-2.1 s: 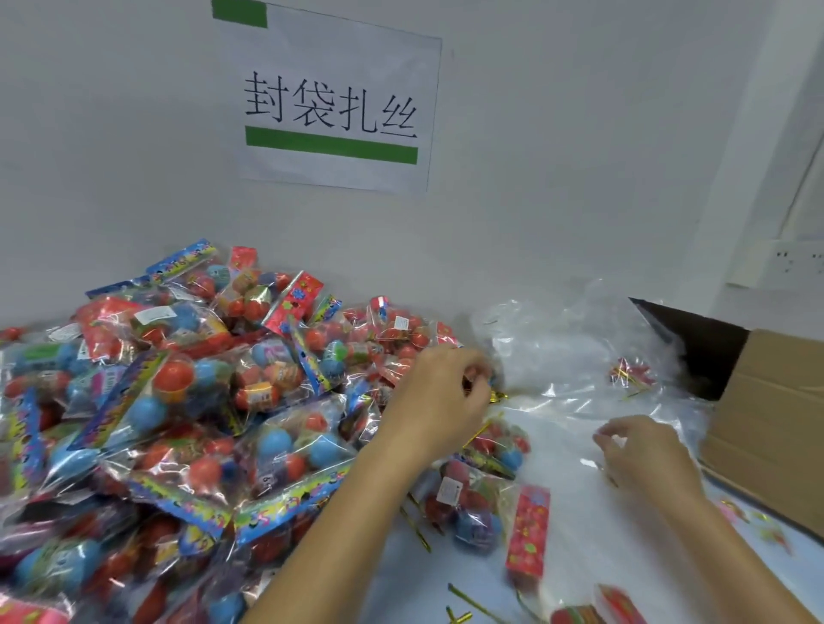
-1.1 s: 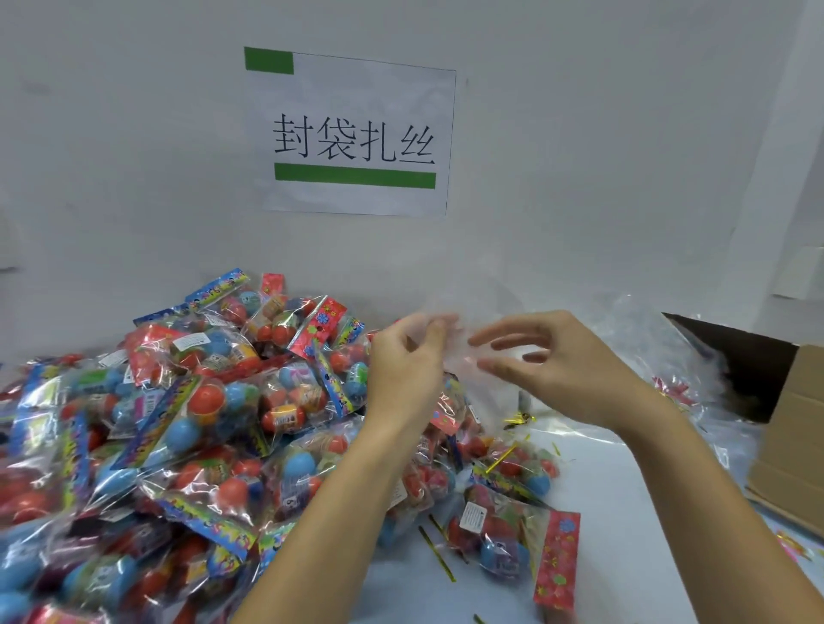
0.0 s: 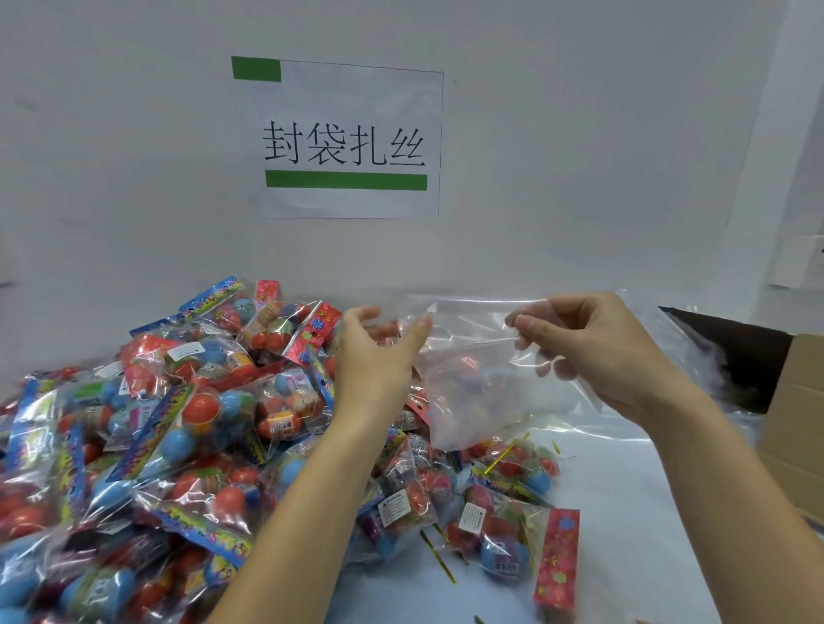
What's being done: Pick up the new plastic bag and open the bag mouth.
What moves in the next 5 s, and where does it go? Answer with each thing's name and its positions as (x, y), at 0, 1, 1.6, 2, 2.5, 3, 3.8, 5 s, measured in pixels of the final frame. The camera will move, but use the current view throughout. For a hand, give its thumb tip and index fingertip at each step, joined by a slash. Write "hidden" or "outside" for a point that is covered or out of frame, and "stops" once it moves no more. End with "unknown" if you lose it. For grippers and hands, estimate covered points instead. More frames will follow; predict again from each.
clear plastic bag: (483, 367) (473, 385) (487, 406) (466, 384) (477, 403) (504, 193) (457, 376) (466, 373)
left hand: (426, 311)/(387, 307) (375, 329)/(385, 325) (472, 337)/(492, 329) (410, 318)/(383, 315) (438, 369)/(407, 344) (418, 259)/(422, 245) (419, 337)/(425, 370) (439, 355)/(436, 374)
right hand: (516, 321)/(507, 324) (520, 304)/(552, 325) (479, 313)/(512, 327) (496, 337)/(517, 338) (486, 343)/(510, 338) (564, 268)/(547, 266) (481, 356)/(502, 336) (487, 347)/(486, 323)

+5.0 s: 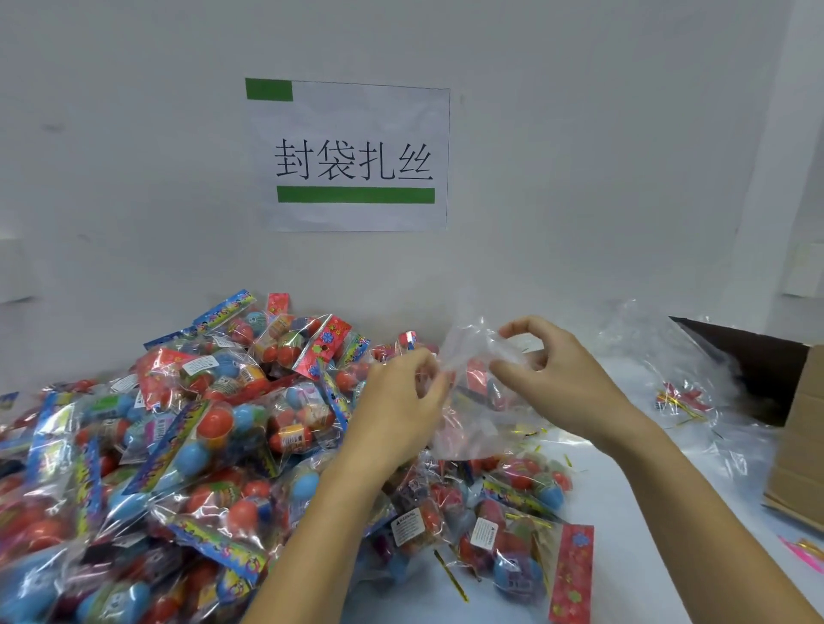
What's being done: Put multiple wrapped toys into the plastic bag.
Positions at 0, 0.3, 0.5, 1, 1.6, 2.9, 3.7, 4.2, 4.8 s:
clear plastic bag: (476, 386) (486, 381) (462, 357) (448, 334) stops
toy egg packet with red header: (524, 557) (524, 557) (524, 557) (524, 557) (518, 559) (540, 425) (531, 429) (530, 438) (561, 416)
toy egg packet with blue header: (530, 484) (530, 484) (530, 484) (530, 484) (530, 484) (530, 484) (538, 464) (526, 489) (528, 498)
left hand: (449, 368)/(446, 387) (441, 374)/(436, 390) (407, 350)/(407, 368) (389, 345)/(393, 362) (392, 341)/(395, 360) (387, 340)/(390, 361) (387, 339)/(388, 360) (386, 344)/(391, 361) (384, 342)/(384, 361)
right hand: (497, 360)/(496, 336) (527, 351)/(521, 326) (499, 347)/(512, 284) (527, 480)/(518, 466) (486, 535)/(475, 481) (556, 446)/(551, 394) (545, 440)/(545, 436) (536, 523)/(526, 422) (565, 384)/(579, 390)

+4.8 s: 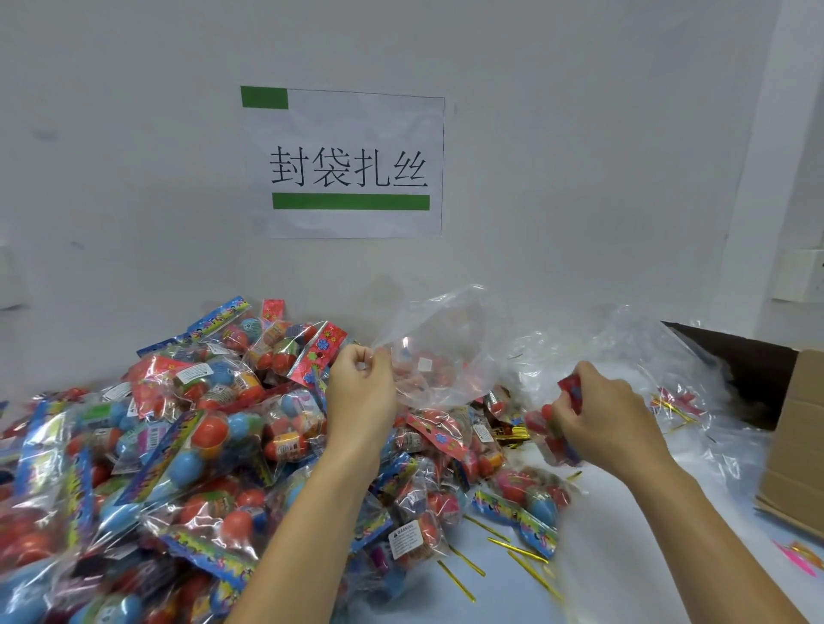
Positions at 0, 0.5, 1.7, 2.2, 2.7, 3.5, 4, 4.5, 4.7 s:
clear plastic bag: (440, 345) (441, 345) (452, 354) (454, 354) (469, 366) (462, 369) stops
toy egg packet with red header: (556, 422) (513, 454) hidden hidden hidden (567, 466) (561, 468) (561, 459) (560, 460)
toy egg packet with blue header: (524, 504) (522, 509) (502, 460) (536, 445) (551, 447) (577, 435) (587, 465) (570, 479) (570, 480)
left hand: (380, 349)/(380, 368) (381, 347)/(382, 366) (381, 347)/(385, 365) (381, 348)/(385, 365) (403, 350)/(406, 370) (395, 351)/(399, 369) stops
right hand: (559, 389)/(573, 396) (499, 496)/(509, 462) (508, 484)/(495, 430) (530, 451)/(533, 444) (554, 472)/(554, 454) (540, 431)/(536, 437) (559, 442)/(551, 453) (553, 434)/(548, 463) (551, 436)/(547, 461)

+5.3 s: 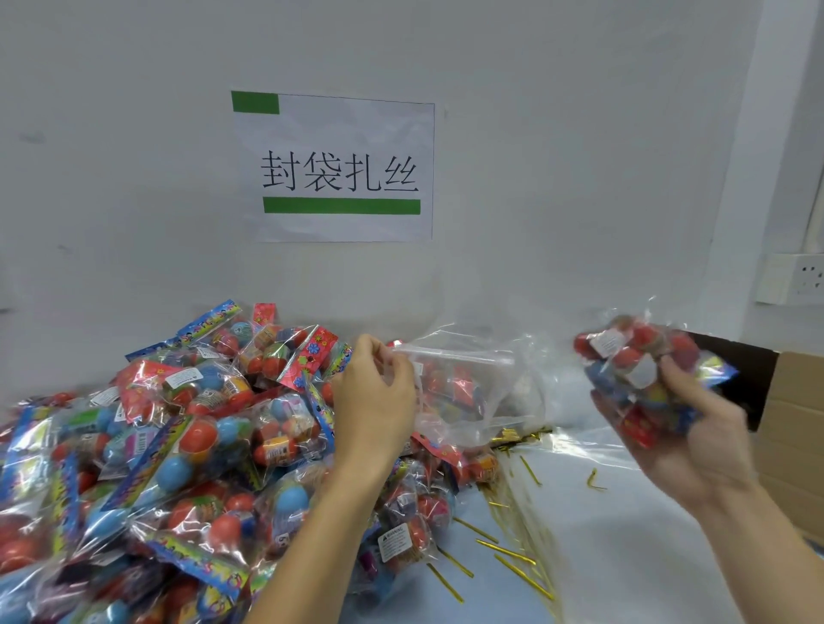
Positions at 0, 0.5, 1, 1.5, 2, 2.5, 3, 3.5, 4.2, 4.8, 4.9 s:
clear plastic bag: (470, 386) (489, 382) (498, 374) (482, 354) (432, 353) (422, 358) (433, 343) (502, 376) (525, 399) (548, 414) (548, 414)
toy egg packet with red header: (631, 367) (515, 414) (527, 406) (527, 407) (511, 439) (492, 385) (514, 381) (534, 377) (527, 405) (535, 397) (534, 400)
toy egg packet with blue header: (663, 380) (556, 397) (550, 374) (561, 388) (538, 397) (521, 408) (541, 405) (559, 401) stops
left hand: (397, 352)/(396, 372) (445, 349)/(444, 362) (457, 366)/(453, 383) (512, 423)/(504, 422) (508, 393)/(520, 399) (518, 383)/(503, 350) (536, 408)/(552, 406) (557, 453)/(569, 449) (506, 424)/(516, 421) (475, 416)/(494, 422) (478, 417)/(491, 415)
right hand: (660, 362)/(626, 336) (520, 445)/(516, 383) (516, 385)/(522, 380) (524, 387)/(527, 393) (487, 408)/(491, 397) (471, 409)/(491, 365) (494, 424)/(485, 421) (521, 432)/(525, 387) (506, 389)/(522, 383) (523, 397)/(536, 397) (521, 397)/(534, 402)

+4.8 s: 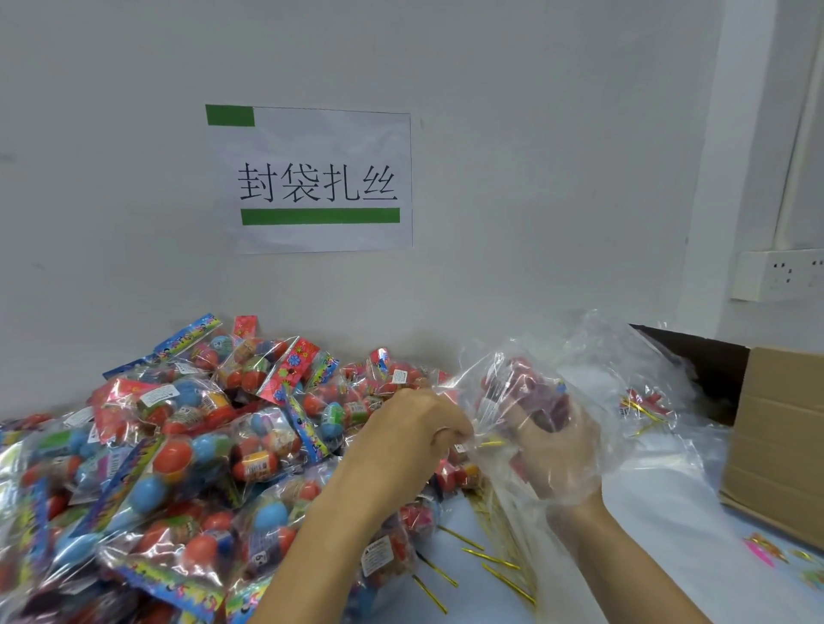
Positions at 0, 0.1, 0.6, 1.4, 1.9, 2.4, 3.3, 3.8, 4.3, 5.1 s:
clear plastic bag: (528, 418) (527, 418) (511, 419) (521, 424) (526, 431) (505, 425) (511, 435) (517, 432) (524, 443) (508, 458)
toy egg packet with red header: (515, 401) (514, 405) (511, 412) (505, 424) (494, 414) (471, 406) (488, 429) (490, 430) (491, 430) (489, 484)
toy egg packet with blue header: (543, 405) (543, 406) (539, 408) (534, 411) (520, 425) (505, 425) (514, 416) (510, 423) (507, 430) (508, 491)
left hand: (455, 423)/(474, 428) (457, 424)/(470, 422) (523, 426)/(537, 416) (444, 412)/(454, 413) (489, 448)/(422, 306) (495, 440)/(439, 346) (478, 364)/(457, 341) (487, 414)/(484, 441) (515, 406)/(456, 324) (455, 415)/(456, 431)
right hand: (504, 402)/(517, 401) (501, 402)/(514, 406) (491, 422)/(482, 425) (505, 412)/(513, 393) (507, 409)/(490, 391) (501, 401)/(483, 373) (476, 406)/(465, 415) unknown

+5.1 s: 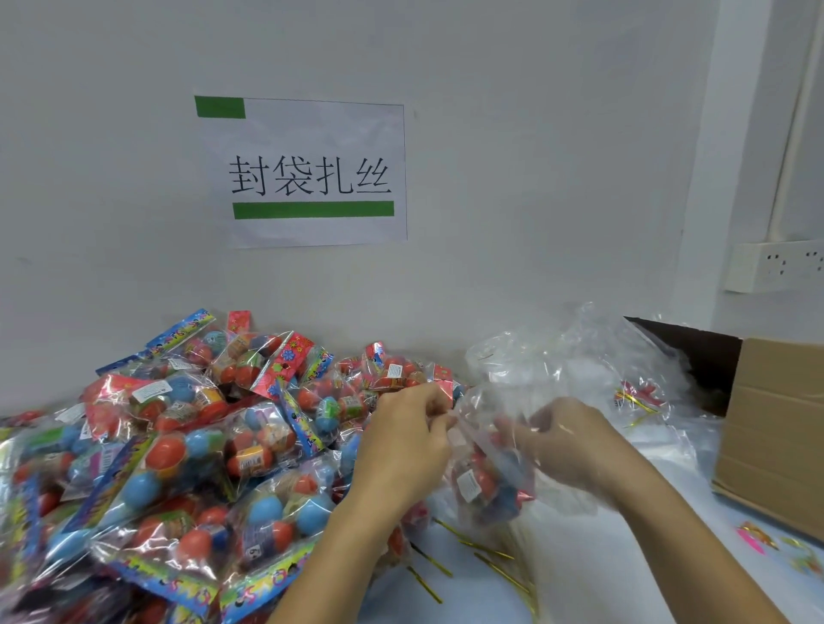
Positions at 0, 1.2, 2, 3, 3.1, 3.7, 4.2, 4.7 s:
clear plastic bag: (502, 450) (464, 440) (452, 409) (472, 439) (484, 439) (500, 437) (488, 429) (489, 421)
toy egg packet with red header: (483, 476) (446, 478) (436, 428) (454, 489) (468, 476) (462, 474) (444, 472) (442, 458)
toy egg packet with blue header: (502, 482) (481, 477) (473, 434) (482, 510) (493, 507) (496, 487) (475, 481) (470, 465)
left hand: (449, 408)/(450, 424) (456, 358)/(455, 355) (387, 312)/(384, 325) (469, 402)/(438, 353) (439, 490)/(437, 443) (433, 421)/(437, 426) (414, 403)/(418, 408) (420, 393)/(415, 403)
right hand: (489, 411)/(537, 448) (457, 357)/(452, 335) (488, 374)/(492, 375) (487, 354)/(500, 353) (501, 354)/(514, 353) (561, 363)/(579, 362) (565, 360)/(597, 360) (585, 374)/(608, 360)

